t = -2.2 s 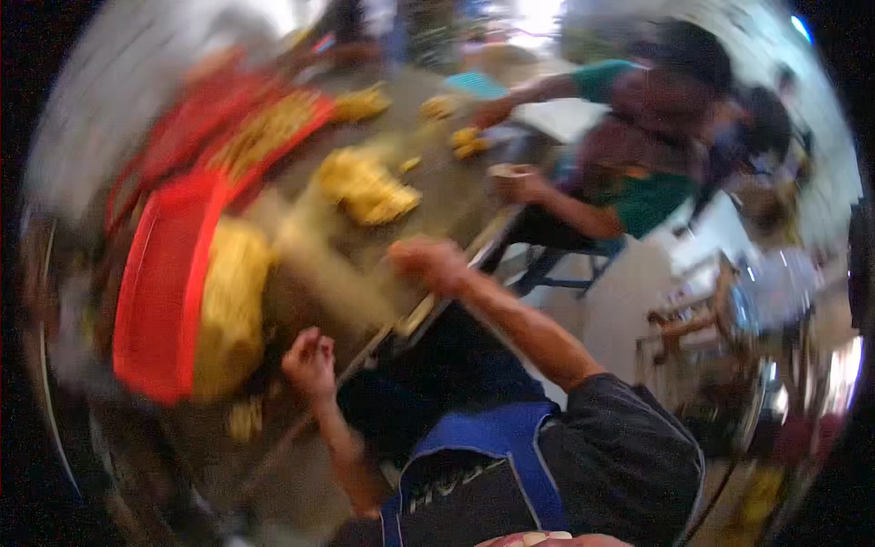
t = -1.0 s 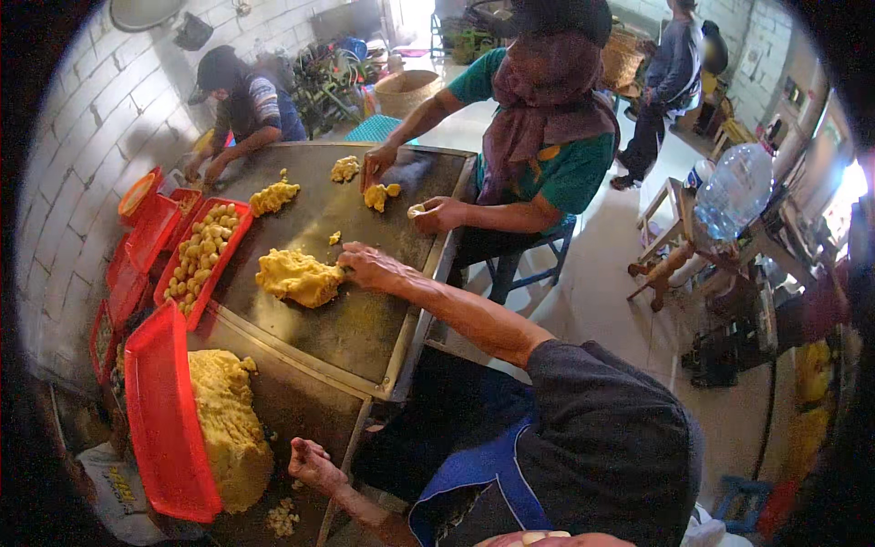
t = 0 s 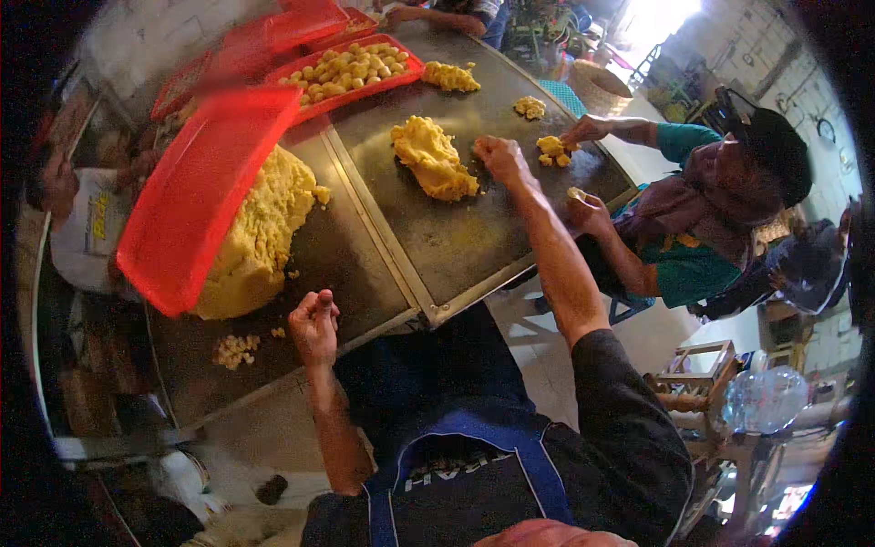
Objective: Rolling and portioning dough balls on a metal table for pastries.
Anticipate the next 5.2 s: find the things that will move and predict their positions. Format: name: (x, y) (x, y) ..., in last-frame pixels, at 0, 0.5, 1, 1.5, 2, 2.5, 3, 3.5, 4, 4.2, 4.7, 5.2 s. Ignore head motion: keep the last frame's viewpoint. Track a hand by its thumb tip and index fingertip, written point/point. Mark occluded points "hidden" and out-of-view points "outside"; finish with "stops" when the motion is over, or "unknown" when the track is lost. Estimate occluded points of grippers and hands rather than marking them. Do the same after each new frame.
small yellow dough ball: hidden hidden (348, 301) (350, 295) (352, 289) (354, 283) (322, 67) hidden hidden hidden hidden hidden
small yellow dough ball: hidden hidden hidden hidden hidden hidden (468, 236) (460, 227) (452, 219) (455, 219) (471, 218) (471, 213)
left hand: (325, 291)/(331, 312) (314, 297)/(321, 304) (356, 297)/(349, 288) (337, 291)/(331, 284) (328, 253)/(304, 226) (372, 285)/(329, 257) (342, 75)/(311, 57) (566, 232)/(593, 168) (617, 393)/(629, 392) (538, 415)/(554, 406) (470, 342)/(457, 320) (278, 347)/(262, 341)
right hand: (480, 146)/(479, 148) (458, 219)/(468, 220) (475, 220)/(475, 213) (465, 225)/(467, 227) (451, 224)/(450, 222) (473, 235)/(473, 219) (468, 232)/(470, 223) (452, 228)/(458, 213) (469, 218)/(468, 200) (465, 222)/(455, 208) (485, 222)/(482, 215) (498, 227)/(495, 214)

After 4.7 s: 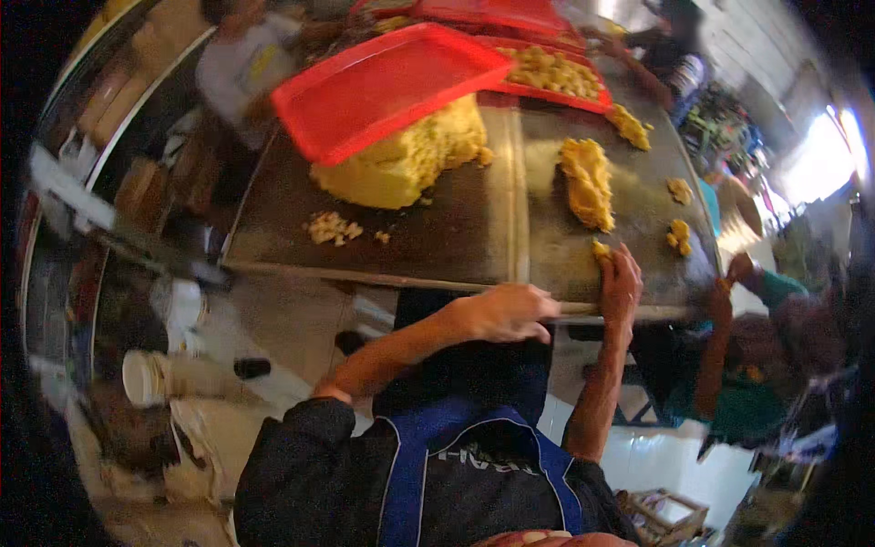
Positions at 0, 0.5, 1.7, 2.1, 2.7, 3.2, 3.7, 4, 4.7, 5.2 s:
small yellow dough ball: (602, 252) (604, 247) (541, 213) (433, 194) (498, 202) (551, 211) (610, 250) (608, 241) hidden hidden
left hand: (545, 343)/(546, 319) (382, 242)/(372, 228) (366, 224)/(366, 219) (367, 225)/(362, 215) (358, 229)/(359, 219) (361, 234)/(364, 221) (459, 227)/(458, 227) (456, 224)/(456, 224) (492, 200)/(482, 195) (488, 205)/(489, 192)
right hand: (612, 261)/(612, 254) (618, 272)/(622, 261) (539, 213)/(549, 196) (430, 204)/(436, 197) (461, 202)/(464, 191) (548, 211)/(556, 198) (612, 255)/(609, 249) (621, 249)/(619, 243) (632, 261)/(636, 255) (630, 260)/(637, 253)

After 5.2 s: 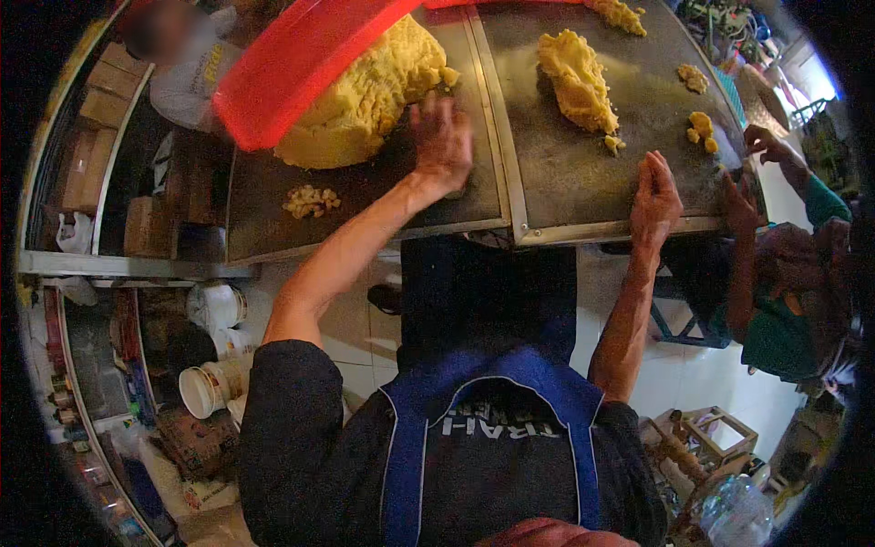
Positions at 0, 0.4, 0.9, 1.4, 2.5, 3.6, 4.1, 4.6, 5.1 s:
small yellow dough ball: hidden hidden hidden (456, 194) (486, 169) (483, 172) (490, 162) (459, 159) (427, 174)
rough scrap of yellow dough: hidden hidden hidden hidden hidden hidden hidden (597, 124) (596, 158)
left hand: (464, 131)/(460, 116) (440, 117)/(435, 115) (446, 173)/(446, 168) (447, 174)/(436, 155) (511, 167)/(495, 138) (509, 166)/(497, 163) (510, 162)/(497, 160) (479, 144)/(473, 163) (455, 158)/(447, 174)
right hand: (644, 164)/(651, 154) (635, 170)/(640, 157) (461, 199)/(454, 187) (460, 196)/(461, 174) (491, 172)/(497, 136) (490, 177)/(488, 132) (502, 177)/(501, 138) (599, 115)/(604, 106) (606, 169)/(611, 153)

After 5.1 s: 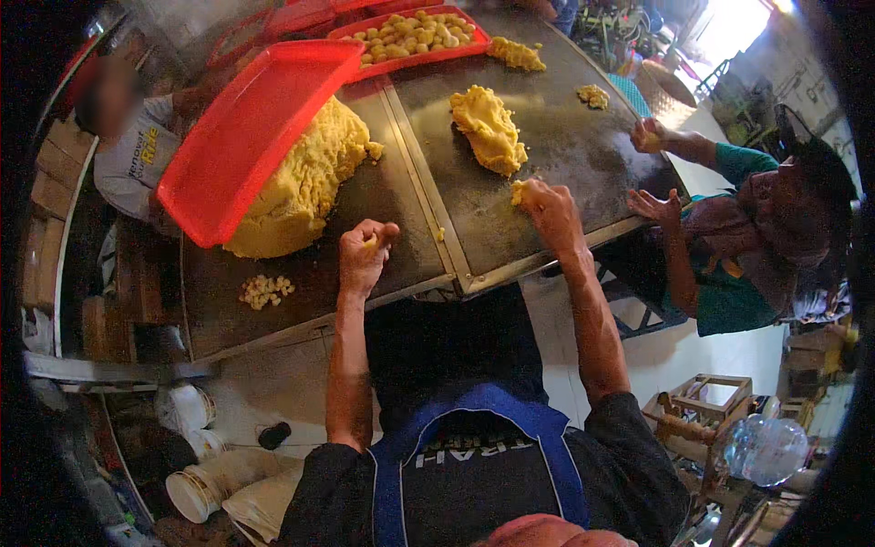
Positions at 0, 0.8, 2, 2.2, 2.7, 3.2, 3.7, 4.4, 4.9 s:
small yellow dough ball: (370, 243) (366, 241) (401, 243) (407, 243) (409, 227) (410, 212) (412, 196) (407, 49) hidden
small yellow dough ball: hidden hidden hidden (551, 202) (552, 199) (553, 195) (571, 202) (574, 199) hidden
left hand: (394, 224)/(389, 240) (381, 217)/(380, 221) (405, 192)/(381, 167) (415, 236)/(386, 198) (350, 237)/(346, 213) (382, 185)/(385, 175) (382, 175)/(404, 186) (394, 42)/(404, 52) (321, 246)/(320, 239)
right hand: (531, 203)/(532, 187) (436, 244)/(426, 238) (548, 206)/(545, 189) (548, 210)/(544, 188) (425, 236)/(411, 228) (550, 198)/(564, 179) (554, 201)/(566, 187) (561, 201)/(571, 186) (560, 197)/(559, 182)

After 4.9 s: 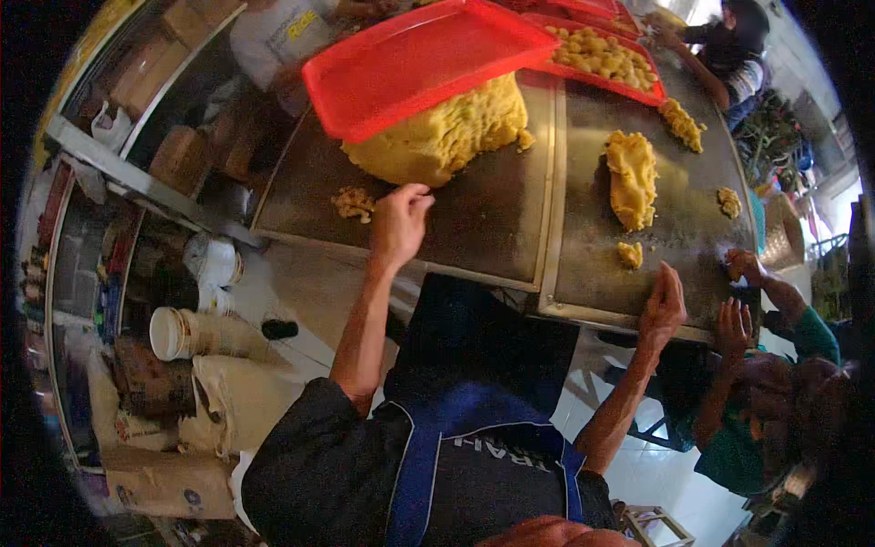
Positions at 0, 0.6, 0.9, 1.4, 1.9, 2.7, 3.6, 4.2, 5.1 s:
small yellow dough ball: hidden hidden hidden hidden hidden (673, 274) (598, 256) (505, 243) (518, 247)
left hand: (431, 198)/(433, 192) (380, 217)/(380, 201) (377, 211)/(377, 206) (506, 237)/(502, 228) (530, 204)/(524, 194) (535, 206)/(534, 190) (497, 195)/(495, 188) (497, 239)/(503, 218) (539, 255)/(533, 243)
right hand: (656, 277)/(662, 263) (671, 278)/(680, 270) (669, 281)/(677, 271) (666, 282)/(678, 271) (664, 281)/(677, 271) (668, 279)/(680, 271) (591, 264)/(607, 243) (512, 249)/(515, 233) (523, 256)/(546, 223)

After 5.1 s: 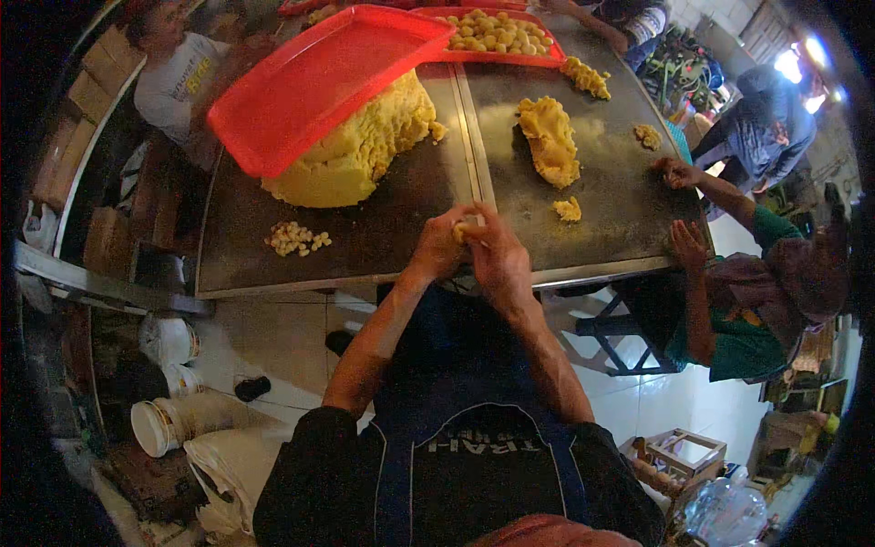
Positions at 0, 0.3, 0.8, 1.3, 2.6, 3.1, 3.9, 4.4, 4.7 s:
small yellow dough ball: (461, 231) (465, 231) (462, 224) (464, 220) (445, 220) (433, 219) (433, 217) (459, 222) hidden
left hand: (482, 233)/(474, 224) (487, 232)/(480, 222) (486, 219)/(478, 218) (487, 220)/(478, 217) (470, 211)/(466, 215) (461, 211)/(442, 223) (458, 210)/(444, 226) (486, 234)/(472, 203) (479, 223)/(469, 213)
right hand: (468, 238)/(483, 200) (476, 239)/(491, 199) (480, 238)/(480, 204) (482, 224)/(484, 196) (567, 169)/(566, 162) (556, 215)/(557, 202) (570, 203)/(572, 196) (561, 208)/(571, 184) (469, 241)/(463, 206)

